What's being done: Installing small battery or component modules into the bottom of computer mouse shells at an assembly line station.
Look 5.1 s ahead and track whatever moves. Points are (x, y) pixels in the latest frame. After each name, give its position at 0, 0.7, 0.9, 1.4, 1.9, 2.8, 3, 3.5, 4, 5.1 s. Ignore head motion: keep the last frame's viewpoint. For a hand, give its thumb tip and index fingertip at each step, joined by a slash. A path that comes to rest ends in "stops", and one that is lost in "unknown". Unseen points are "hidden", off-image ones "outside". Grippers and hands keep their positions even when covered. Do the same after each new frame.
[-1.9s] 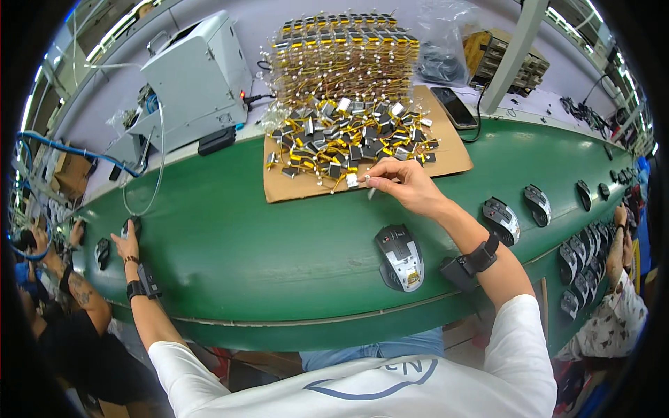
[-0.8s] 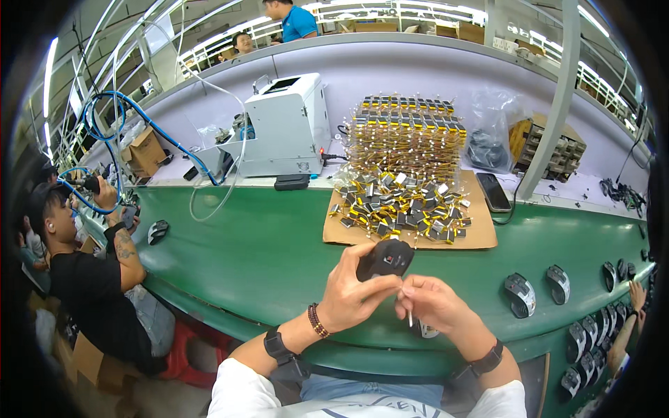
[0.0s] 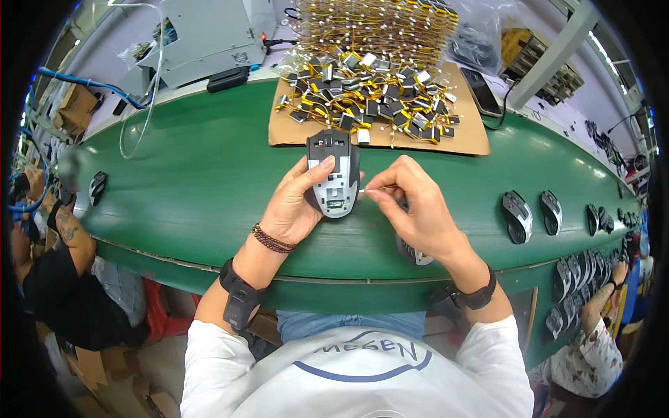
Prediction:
black and silver mouse shell: (333, 173) (341, 183) (341, 183) (336, 184) (315, 165) (315, 173) (315, 173) (318, 172) (331, 181) (341, 189)
small wired battery with yellow tape: (401, 199) hidden hidden hidden (376, 198) (337, 197) (338, 194) (339, 196) (348, 200) (349, 205)
left hand: (334, 159)/(342, 150) (318, 154)/(352, 157) (317, 156)/(352, 158) (307, 158)/(345, 157) (280, 145)/(324, 134) (284, 154)/(324, 144) (285, 158)/(325, 145) (287, 155)/(329, 144) (301, 162)/(341, 154) (313, 165)/(352, 166)
right hand: (376, 194)/(378, 188) (366, 217)/(366, 211) (365, 217)/(365, 211) (357, 214)/(357, 210) (361, 210)/(364, 193) (357, 208)/(351, 195) (361, 211)/(353, 194) (361, 211)/(355, 193) (356, 208)/(362, 197) (361, 222)/(360, 216)

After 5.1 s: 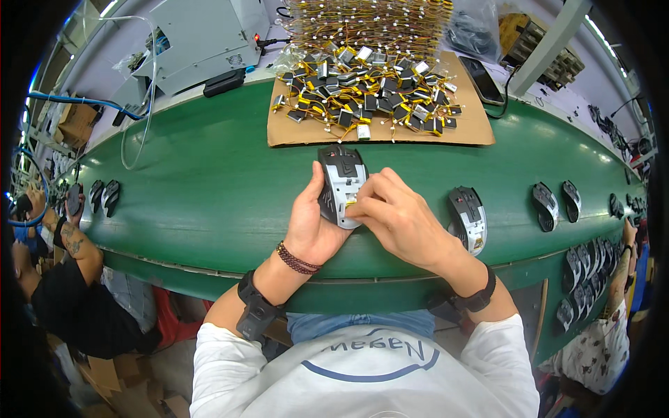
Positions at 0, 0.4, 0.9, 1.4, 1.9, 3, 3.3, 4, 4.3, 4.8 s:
black and silver mouse shell: (343, 186) (347, 186) (351, 180) (455, 227) stops
black and silver mouse shell: (111, 198) (111, 198) (111, 198) (111, 198) (124, 192) (321, 200) (332, 189) (350, 171) stops
small wired battery with yellow tape: hidden hidden hidden (326, 92) (360, 52) hidden hidden hidden hidden hidden
left hand: (313, 163)/(352, 162) (319, 164)/(359, 164) (318, 163)/(356, 155) (229, 151)/(223, 137) (138, 188)/(122, 195) (403, 173)/(396, 165) (395, 173)/(390, 167) (330, 150)/(344, 130) (334, 154)/(356, 139) (337, 156)/(357, 140)
right hand: (364, 218)/(362, 213) (363, 218)/(366, 205) (375, 207)/(367, 195) (332, 106)/(328, 90) (374, 52)/(368, 50) (419, 168)/(418, 167) (413, 167)/(412, 168) (369, 200)/(376, 196) (368, 202)/(372, 197) (370, 203)/(373, 201)

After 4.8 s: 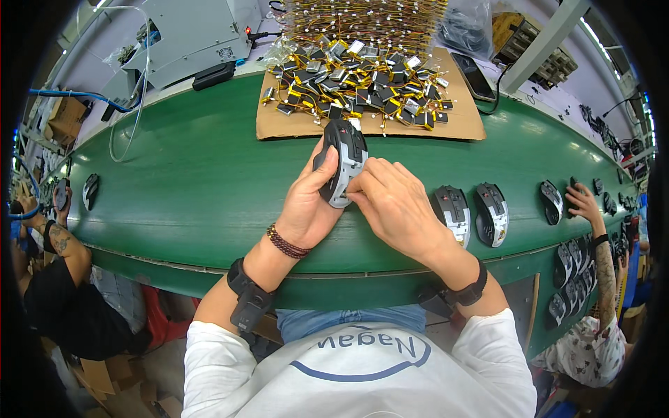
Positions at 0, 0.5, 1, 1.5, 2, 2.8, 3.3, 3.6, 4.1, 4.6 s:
black and silver mouse shell: (343, 163) (331, 162) (313, 150) (324, 155) (315, 155) (325, 155) (335, 161) (338, 167) (338, 168) (345, 167)
small wired battery with yellow tape: hidden hidden (363, 179) (350, 157) (328, 174) (332, 177) (336, 171) (340, 181) (341, 181) (348, 183)
left hand: (327, 148)/(346, 133) (313, 149)/(334, 136) (286, 136)/(320, 121) (296, 141)/(329, 133) (286, 144)/(321, 132) (299, 145)/(328, 131) (309, 143)/(343, 133) (314, 151)/(345, 144) (315, 154)/(342, 145) (322, 152)/(357, 147)
right hand: (360, 197)/(363, 194) (348, 195)/(350, 192) (358, 191)/(361, 178) (356, 165)/(345, 154) (350, 188)/(345, 177) (349, 187)/(351, 177) (361, 188)/(355, 173) (347, 192)/(352, 187) (352, 199)/(356, 195) (361, 195)/(363, 181)

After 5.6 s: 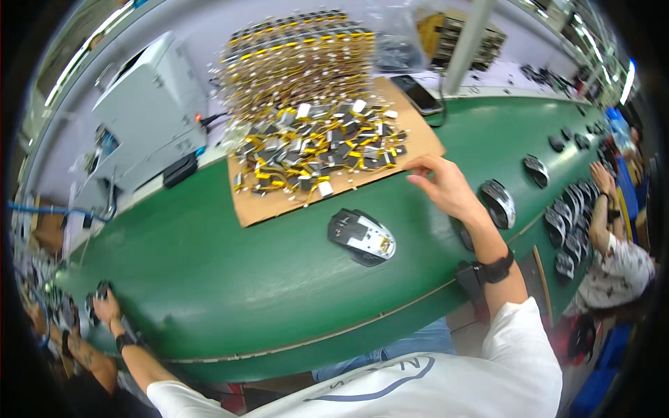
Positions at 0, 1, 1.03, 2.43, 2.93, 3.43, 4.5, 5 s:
black and silver mouse shell: (103, 294) (321, 249) (334, 247) (349, 277) (331, 281) (312, 279) (307, 294) (276, 290)
small wired battery with yellow tape: hidden (358, 199) (353, 204) (385, 242) hidden hidden hidden (348, 243)
left hand: (108, 287)/(94, 293) (287, 238)/(287, 217) (298, 237)/(297, 219) (338, 241)/(315, 217) (289, 228)/(316, 211) (268, 229)/(308, 218) (273, 231)/(304, 225) (241, 230)/(278, 214)
right hand: (414, 176)/(410, 166) (359, 207)/(351, 174) (360, 212)/(352, 179) (355, 245)/(357, 237) (353, 253)/(353, 246) (344, 267)/(344, 262) (336, 269)/(334, 266) (339, 256)/(333, 241)

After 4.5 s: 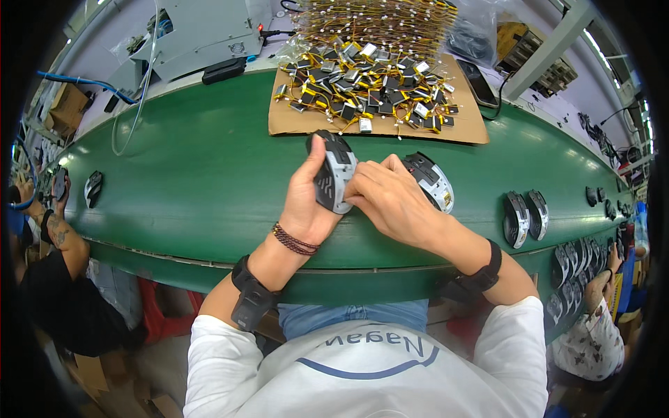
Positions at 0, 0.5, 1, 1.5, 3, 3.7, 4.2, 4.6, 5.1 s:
black and silver mouse shell: (333, 171) (312, 150) (330, 167) (324, 151) (333, 164) (337, 166) (325, 163) stops
small wired battery with yellow tape: hidden (378, 178) (366, 161) (345, 172) (345, 175) (350, 179) (337, 176) stops
left hand: (310, 138)/(343, 144) (281, 122)/(322, 122) (301, 137)/(341, 141) (282, 127)/(326, 123) (299, 139)/(340, 141) (302, 139)/(337, 141) (293, 139)/(332, 136) (292, 136)/(332, 132) (294, 134)/(337, 134)
right hand: (356, 200)/(356, 194) (365, 187)/(363, 173) (366, 171)/(353, 155) (358, 185)/(353, 172) (361, 187)/(358, 179) (354, 190)/(356, 178) (356, 198)/(347, 192) (360, 188)/(356, 182) (367, 203)/(357, 193)

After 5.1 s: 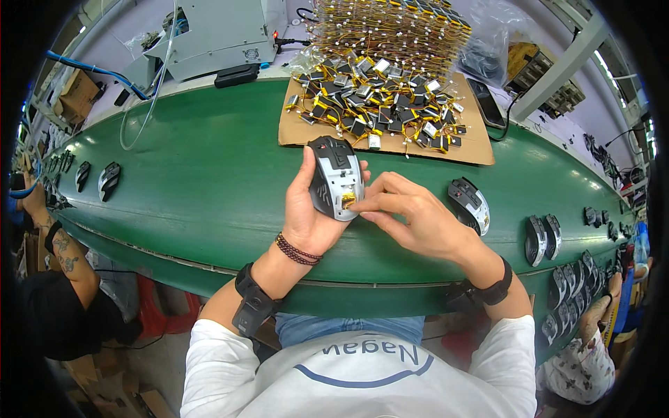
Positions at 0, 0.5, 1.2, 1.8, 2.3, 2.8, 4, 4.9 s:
black and silver mouse shell: (337, 179) (336, 179) (380, 189) (397, 201) (409, 210) stops
black and silver mouse shell: (110, 180) (110, 180) (110, 180) (110, 180) (136, 166) (389, 143) (357, 175) (365, 186)
small wired battery with yellow tape: (348, 196) (348, 196) (394, 209) (423, 217) (444, 222) stops
small wired battery with yellow tape: hidden hidden hidden hidden (414, 141) (404, 201) (417, 208) hidden
left hand: (303, 147)/(345, 149) (303, 149)/(344, 149) (375, 168)/(378, 174) (174, 143)/(148, 132) (147, 170)/(124, 167) (360, 173)/(368, 156) (338, 161)/(348, 156) (324, 148)/(357, 153)
right hand: (371, 220)/(362, 210) (378, 223)/(361, 209) (431, 178)/(432, 166) (435, 133)/(433, 132) (417, 113)/(405, 112) (392, 165)/(380, 170) (381, 205)/(384, 199) (365, 216)/(370, 214)

